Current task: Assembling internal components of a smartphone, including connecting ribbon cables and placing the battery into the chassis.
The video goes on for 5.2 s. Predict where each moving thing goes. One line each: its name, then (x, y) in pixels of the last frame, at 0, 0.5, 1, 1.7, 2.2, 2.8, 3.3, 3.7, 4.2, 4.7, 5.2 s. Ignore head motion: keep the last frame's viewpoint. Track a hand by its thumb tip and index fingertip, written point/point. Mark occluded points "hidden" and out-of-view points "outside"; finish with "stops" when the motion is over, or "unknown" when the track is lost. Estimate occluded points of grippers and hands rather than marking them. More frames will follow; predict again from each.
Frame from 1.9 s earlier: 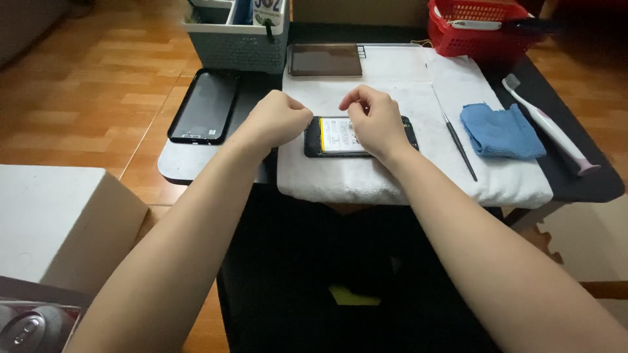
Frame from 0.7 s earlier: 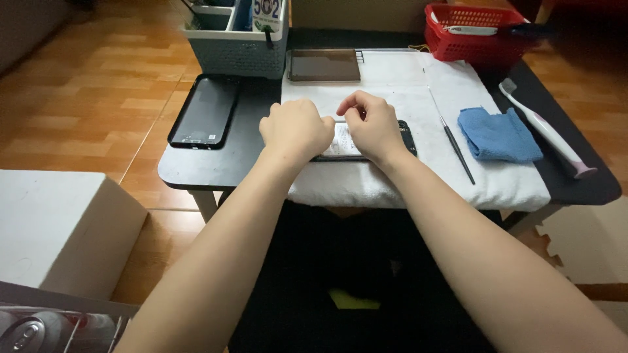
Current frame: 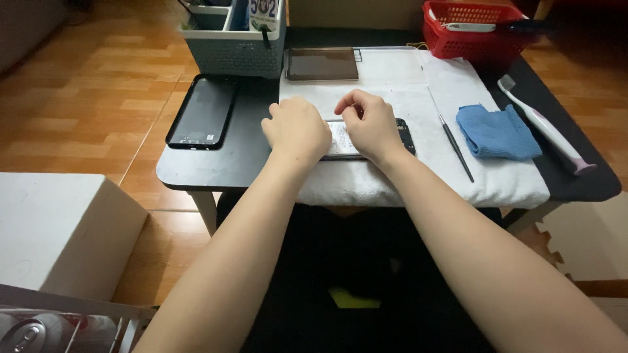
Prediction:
narrow black plastic speaker cover: hidden hidden hidden (312, 120) (312, 117) (295, 111) (309, 118) (312, 115) (317, 113) (320, 112) (326, 113)
left hand: (316, 124)/(303, 124) (307, 125)/(305, 130) (315, 121)/(300, 123) (315, 120)/(304, 119) (316, 117)/(305, 110) (309, 96)/(300, 108) (308, 92)/(291, 107) (319, 106)/(302, 94) (312, 106)/(291, 90) (303, 100)/(300, 92) (322, 104)/(317, 103)
right hand: (351, 112)/(336, 113) (351, 113)/(335, 113) (350, 113)/(335, 113) (352, 113)/(335, 114) (357, 111)/(335, 116) (342, 122)/(327, 118) (327, 122)/(328, 119) (333, 121)/(332, 123) (337, 116)/(336, 117) (333, 115)/(332, 114) (339, 116)/(336, 118)

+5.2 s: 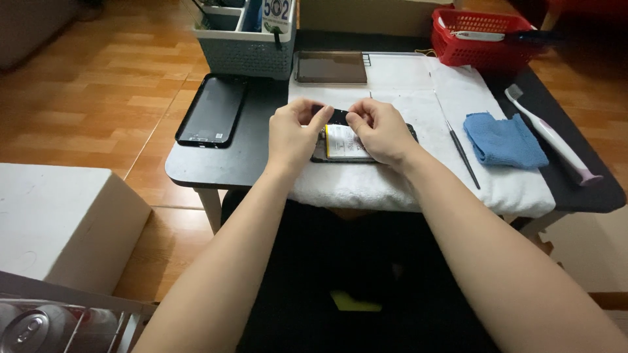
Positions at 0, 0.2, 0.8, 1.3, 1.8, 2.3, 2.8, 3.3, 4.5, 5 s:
narrow black plastic speaker cover: (336, 116) (333, 116) (334, 114) (332, 114) (332, 115) (332, 121) (348, 95) (393, 66) (387, 64) (376, 64)
left hand: (333, 107)/(327, 106) (328, 109)/(324, 110) (333, 108)/(327, 111) (327, 108)/(323, 112) (321, 104)/(320, 110) (321, 106)/(318, 108) (326, 83)/(328, 83) (365, 91)/(358, 61) stops
right hand: (348, 119)/(344, 121) (345, 121)/(342, 121) (346, 119)/(345, 123) (346, 117)/(346, 115) (348, 116)/(348, 115) (342, 127)/(345, 125) (360, 105)/(363, 105) (404, 77)/(407, 74) (398, 80)/(383, 74) (382, 79)/(371, 72)

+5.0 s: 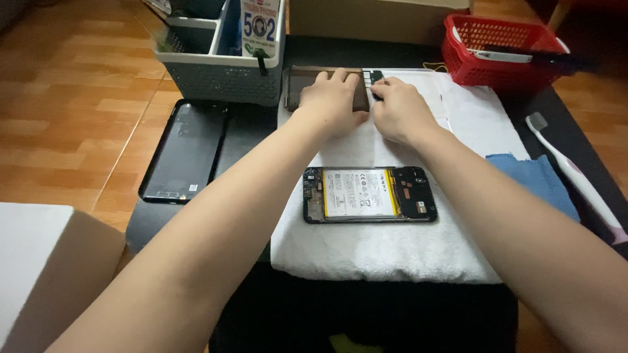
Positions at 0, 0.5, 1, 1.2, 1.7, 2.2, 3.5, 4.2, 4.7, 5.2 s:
narrow black plastic speaker cover: (378, 82) (376, 82) (380, 84) (382, 82) (388, 82) (389, 81) hidden hidden hidden (398, 85)
thin metal screwdriver: hidden hidden hidden (394, 66) (413, 65) hidden hidden hidden (386, 61) (417, 83)
left hand: (364, 115)/(353, 83) (363, 115)/(354, 89) (371, 113)/(359, 90) (374, 116)/(359, 84) (368, 118)/(357, 88) (367, 116)/(357, 86) (379, 109)/(357, 91) (357, 89)/(356, 87) stops
right hand: (384, 102)/(371, 89) (387, 99)/(373, 88) (380, 95)/(380, 84) (380, 92)/(379, 84) (394, 92)/(393, 86) (402, 91)/(403, 93) (381, 90)/(368, 95) (382, 85)/(367, 93) (387, 87)/(368, 76) (420, 88)/(414, 84)

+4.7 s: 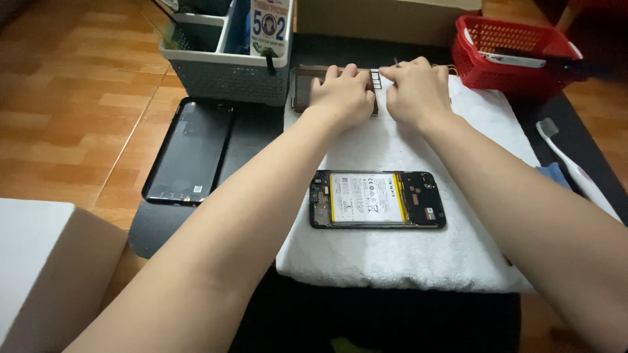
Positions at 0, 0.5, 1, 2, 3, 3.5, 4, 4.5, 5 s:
narrow black plastic speaker cover: hidden (408, 87) (404, 83) (393, 83) (390, 82) (390, 81) (390, 83) stops
thin metal screwdriver: (396, 62) (428, 85) (419, 88) (411, 90) (408, 89) (408, 89) (411, 91) stops
right hand: (397, 88)/(377, 77) (430, 90)/(424, 85) (417, 95)/(422, 82) (389, 93)/(407, 80) (383, 93)/(406, 81) (386, 89)/(406, 81) (399, 89)/(407, 79) (402, 105)/(413, 85) (400, 102)/(413, 85)

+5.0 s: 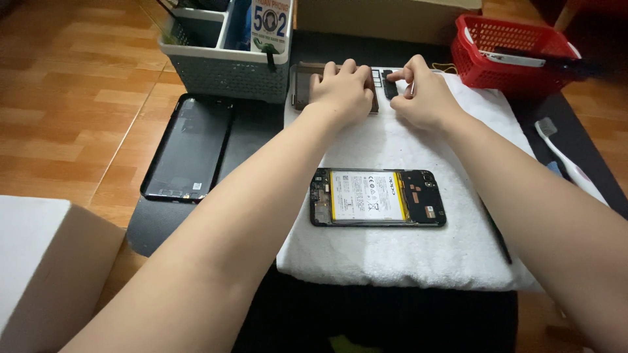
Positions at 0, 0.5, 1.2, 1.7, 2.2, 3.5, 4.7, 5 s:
thin metal screwdriver: (412, 89) (411, 88) (419, 78) (443, 99) (413, 94) hidden hidden hidden
left hand: (367, 90)/(367, 87) (368, 90)/(367, 86) (355, 81)/(349, 71) (349, 103)/(349, 88) (362, 89)/(357, 89) (355, 84)/(355, 88) (356, 85)/(357, 85) (360, 85)/(360, 79)
right hand: (399, 101)/(411, 84) (400, 99)/(411, 82) (412, 85)/(418, 71) (422, 94)/(437, 89) (391, 98)/(410, 86) stops

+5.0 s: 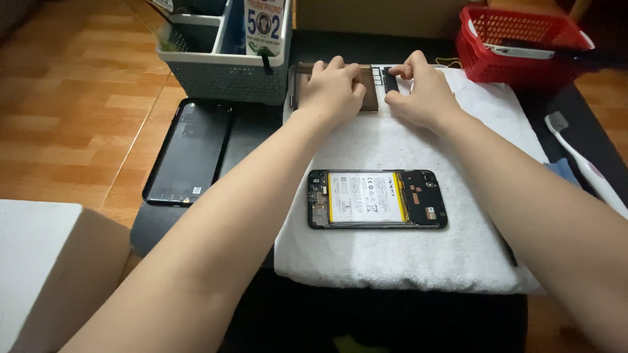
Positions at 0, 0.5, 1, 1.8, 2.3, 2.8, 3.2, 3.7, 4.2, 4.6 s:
black motherboard cover with cutouts: (424, 198) (424, 198) (424, 198) hidden hidden hidden hidden hidden hidden (406, 195)
thin metal screwdriver: hidden (417, 86) hidden hidden hidden hidden hidden hidden (445, 153) (445, 153)
left hand: (360, 84)/(361, 78) (353, 86)/(348, 86) (359, 134)/(358, 117) (364, 153)/(361, 143) (365, 153)/(362, 142) (363, 152)/(362, 142) (364, 153)/(362, 142) (365, 155)/(365, 144) (411, 179)/(398, 170) (410, 181)/(396, 177)
right hand: (394, 95)/(409, 80) (397, 89)/(414, 78) (384, 143)/(401, 134) (404, 155)/(406, 155) (398, 156)/(403, 153) (403, 158)/(403, 154) (406, 156)/(405, 156) (411, 155)/(409, 158) (431, 145)/(438, 155) (431, 145)/(436, 155)

